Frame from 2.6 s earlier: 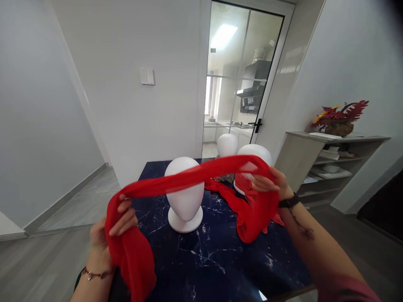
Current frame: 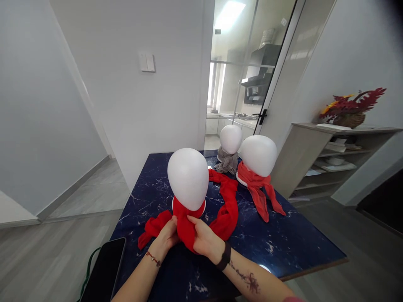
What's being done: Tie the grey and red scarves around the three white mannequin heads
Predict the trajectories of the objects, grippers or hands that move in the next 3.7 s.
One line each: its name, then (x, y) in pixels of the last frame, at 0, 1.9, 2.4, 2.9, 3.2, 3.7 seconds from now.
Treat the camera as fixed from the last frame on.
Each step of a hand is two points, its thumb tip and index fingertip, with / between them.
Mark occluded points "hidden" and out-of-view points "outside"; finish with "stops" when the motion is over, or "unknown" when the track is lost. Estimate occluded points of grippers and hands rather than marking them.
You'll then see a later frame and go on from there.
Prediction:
bright red scarf: (189, 223) (180, 222) (195, 236) (198, 198) (174, 200) (181, 214)
right hand: (185, 215)/(178, 215) (149, 241)/(156, 253) unknown

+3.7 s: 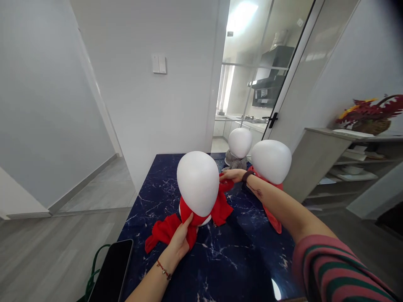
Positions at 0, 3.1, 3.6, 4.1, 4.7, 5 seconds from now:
bright red scarf: (189, 218) (186, 210) (186, 218) (193, 220) (201, 224) (202, 224)
left hand: (195, 214)/(197, 212) (190, 212)/(194, 210) (195, 212)/(197, 211) (197, 215)/(197, 212) (188, 235)/(186, 230) (185, 223)/(188, 227)
right hand: (215, 182)/(220, 184) (216, 152)/(218, 164) unknown

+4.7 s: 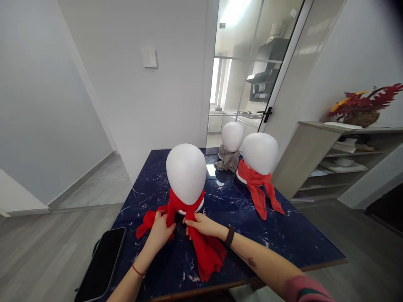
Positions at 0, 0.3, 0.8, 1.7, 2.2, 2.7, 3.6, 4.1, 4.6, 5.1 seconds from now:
bright red scarf: (189, 212) (190, 211) (188, 226) (193, 222) (194, 222) (184, 221) (180, 221) (179, 221) (179, 221) (182, 219)
left hand: (176, 222)/(175, 217) (173, 211)/(176, 215) (182, 231)/(191, 221) (180, 227)/(181, 227) (195, 209)/(197, 209) (183, 205)/(185, 205) unknown
right hand: (185, 220)/(184, 224) (187, 215)/(184, 225) (187, 216)/(188, 226) (197, 225)/(191, 223) (197, 225)/(192, 224) (187, 244)/(178, 227) (216, 264)/(209, 268) (190, 224)/(188, 225) (187, 214)/(186, 211) (192, 205)/(189, 202)

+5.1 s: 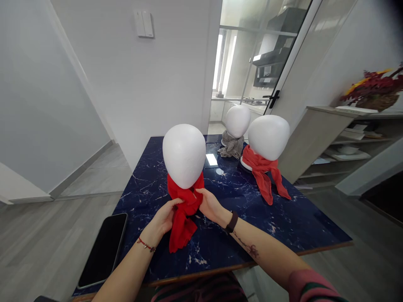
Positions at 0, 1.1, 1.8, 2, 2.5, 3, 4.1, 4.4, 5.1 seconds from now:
bright red scarf: (186, 205) (182, 194) (189, 209) (190, 207) (189, 208) (189, 208) (189, 207) (191, 206) (192, 205)
white mannequin head: (184, 156) (184, 156) (184, 156) (184, 156) (184, 156) (184, 156) (184, 156) (184, 156) (190, 150)
left hand: (184, 203)/(185, 199) (180, 205)/(179, 194) (186, 201)/(184, 199) (184, 199)/(184, 198) (187, 200)/(186, 202) (184, 197)/(181, 201) (189, 199)/(180, 209) (170, 189)/(171, 192) (179, 191)/(175, 183)
right hand: (196, 191)/(193, 188) (214, 174)/(217, 175) (211, 243)/(197, 233) (212, 226)/(202, 225) (186, 206)/(193, 212) (191, 202)/(198, 209) (212, 226)/(195, 212) (215, 181)/(211, 178) unknown

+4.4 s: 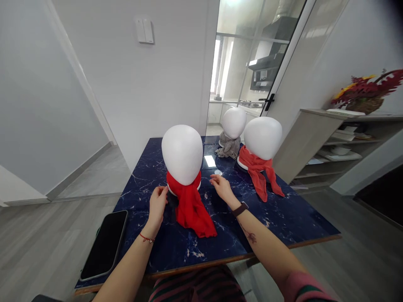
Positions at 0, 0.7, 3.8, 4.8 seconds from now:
bright red scarf: (189, 203) (190, 201) hidden (301, 211)
white mannequin head: (182, 154) (188, 150) hidden (312, 167)
left hand: (169, 187)/(170, 190) (178, 188)/(174, 181) (215, 232)/(216, 226) (211, 228)/(214, 224)

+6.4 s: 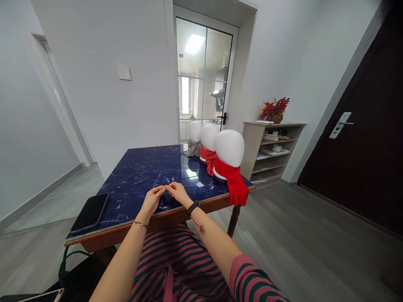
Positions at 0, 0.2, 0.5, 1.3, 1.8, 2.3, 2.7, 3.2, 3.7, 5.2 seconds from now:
left hand: (166, 190)/(166, 188) (166, 190)/(166, 189) (166, 190)/(166, 189) (166, 190)/(167, 189) (166, 191)/(166, 189) (166, 191)/(166, 188) (166, 191)/(166, 189) (166, 191)/(166, 190) (167, 190)/(167, 190) (178, 232)/(186, 223)
right hand: (164, 186)/(168, 192) (165, 187)/(168, 192) (164, 187)/(167, 193) (165, 187)/(167, 193) (165, 187)/(167, 193) (164, 187)/(167, 193) (164, 187)/(167, 193) (164, 188)/(168, 194) (165, 186)/(169, 192) (190, 209)/(209, 264)

